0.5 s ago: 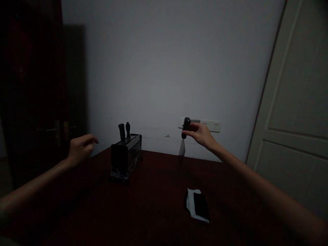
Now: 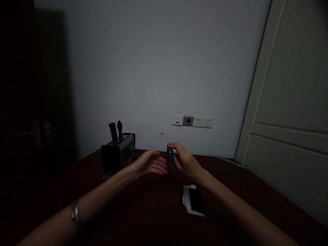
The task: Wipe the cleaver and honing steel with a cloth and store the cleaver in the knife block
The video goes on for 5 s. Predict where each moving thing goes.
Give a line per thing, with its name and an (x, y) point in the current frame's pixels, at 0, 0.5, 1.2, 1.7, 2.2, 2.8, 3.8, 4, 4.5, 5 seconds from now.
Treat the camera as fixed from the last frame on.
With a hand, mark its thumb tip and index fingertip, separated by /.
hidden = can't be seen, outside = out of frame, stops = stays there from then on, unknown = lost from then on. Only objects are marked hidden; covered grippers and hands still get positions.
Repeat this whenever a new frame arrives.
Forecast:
steel cleaver with black handle: (170, 156) (167, 153) (173, 152) (166, 153) (159, 162) (160, 164) (165, 169) (163, 168) (164, 169) (167, 171)
black and white cloth: (193, 200) (193, 200) (193, 200) (193, 200) (193, 199) (190, 182) (169, 148) (166, 158) (167, 153) (170, 148)
left hand: (161, 155)/(166, 164) (167, 153)/(167, 160) (173, 159)/(176, 160) (164, 154)/(167, 159) (155, 164)/(156, 166) (154, 168)/(154, 172) (159, 171)/(162, 178) (158, 169)/(162, 177) (159, 170)/(161, 180) (161, 173)/(164, 184)
right hand: (175, 155)/(167, 149) (167, 170)/(161, 165) (173, 166)/(163, 159) (199, 177)/(193, 168) (192, 191)/(195, 189) (189, 174)/(188, 174) (175, 154)/(164, 146) (174, 161)/(162, 154) (162, 163)/(161, 147) (167, 154)/(163, 145)

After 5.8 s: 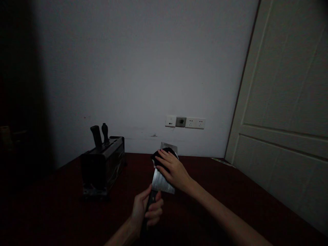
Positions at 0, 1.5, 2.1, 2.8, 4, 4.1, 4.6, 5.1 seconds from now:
black and white cloth: (163, 158) (168, 149) (173, 150) (168, 164) (176, 154) (176, 154) (175, 150) (174, 151)
right hand: (159, 167)/(154, 155) (161, 158)/(158, 149) (167, 156)/(163, 147) (164, 173)/(159, 162) (172, 164)/(166, 155) (172, 162)/(166, 153) (170, 157)/(165, 149) (170, 158)/(165, 149)

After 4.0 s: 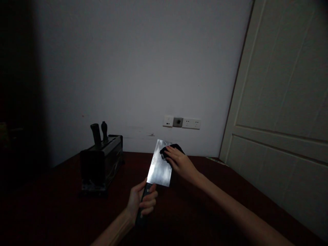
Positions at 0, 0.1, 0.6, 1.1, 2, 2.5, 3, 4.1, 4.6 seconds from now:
black and white cloth: (172, 152) (172, 152) (171, 148) (170, 149) (160, 165) (165, 166) (165, 170) (162, 171) (161, 168)
right hand: (168, 161)/(162, 153) (168, 159)/(163, 151) (166, 154)/(162, 147) (166, 155)/(161, 147) (156, 176)/(149, 166) (163, 177)/(156, 167) (163, 180)/(156, 170) (159, 183)/(150, 172) (157, 180)/(151, 170)

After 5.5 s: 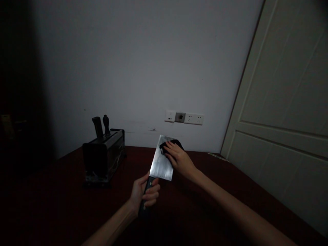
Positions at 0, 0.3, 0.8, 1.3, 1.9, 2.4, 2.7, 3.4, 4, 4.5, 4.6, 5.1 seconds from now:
black and white cloth: (171, 147) (166, 158) (167, 157) (167, 156) (168, 151) (164, 163) (166, 156) (171, 153) (176, 144) (165, 159) (163, 165) (168, 145)
right hand: (167, 156)/(162, 147) (164, 170)/(157, 161) (165, 168)/(158, 159) (166, 168)/(157, 162) (169, 160)/(160, 155) (167, 175)/(154, 170) (167, 169)/(156, 163) (171, 164)/(162, 160) (174, 151)/(168, 144) (164, 171)/(155, 164) (162, 177)/(152, 170) (166, 149)/(160, 144)

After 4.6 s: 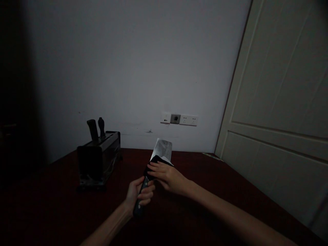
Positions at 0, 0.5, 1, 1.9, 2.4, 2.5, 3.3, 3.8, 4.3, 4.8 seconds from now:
steel cleaver with black handle: (154, 169) (157, 174) (156, 171) (152, 167) (153, 167) (153, 166) (146, 159) (146, 158) (143, 156) (148, 153)
black and white cloth: (158, 166) (163, 146) (171, 143) (166, 169) (162, 166) (161, 166) (165, 180) (163, 188) (175, 191) (175, 191)
left hand: (147, 177)/(148, 186) (150, 177)/(150, 187) (149, 176)/(149, 186) (146, 172)/(144, 181) (147, 173)/(147, 183) (147, 173)/(147, 183) (141, 166)/(144, 174) (142, 164)/(146, 172) (140, 163)/(145, 170) (150, 162)/(153, 166)
right hand: (158, 177)/(148, 171) (162, 150)/(155, 145) (170, 148)/(164, 141) (169, 181)/(157, 172) (163, 180)/(150, 174) (162, 179)/(150, 174) (166, 182)/(161, 176) (156, 195)/(158, 178) (161, 176)/(160, 176) (153, 166)/(149, 168)

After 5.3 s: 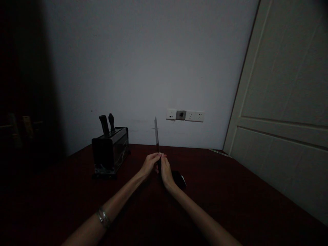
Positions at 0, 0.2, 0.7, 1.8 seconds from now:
steel cleaver with black handle: (157, 143) (157, 144) (163, 142) (172, 148)
black and white cloth: (178, 180) (178, 180) (178, 180) (163, 159)
right hand: (162, 154)/(158, 159) (162, 155)/(159, 160) (171, 151)/(164, 162) (180, 154)/(176, 166)

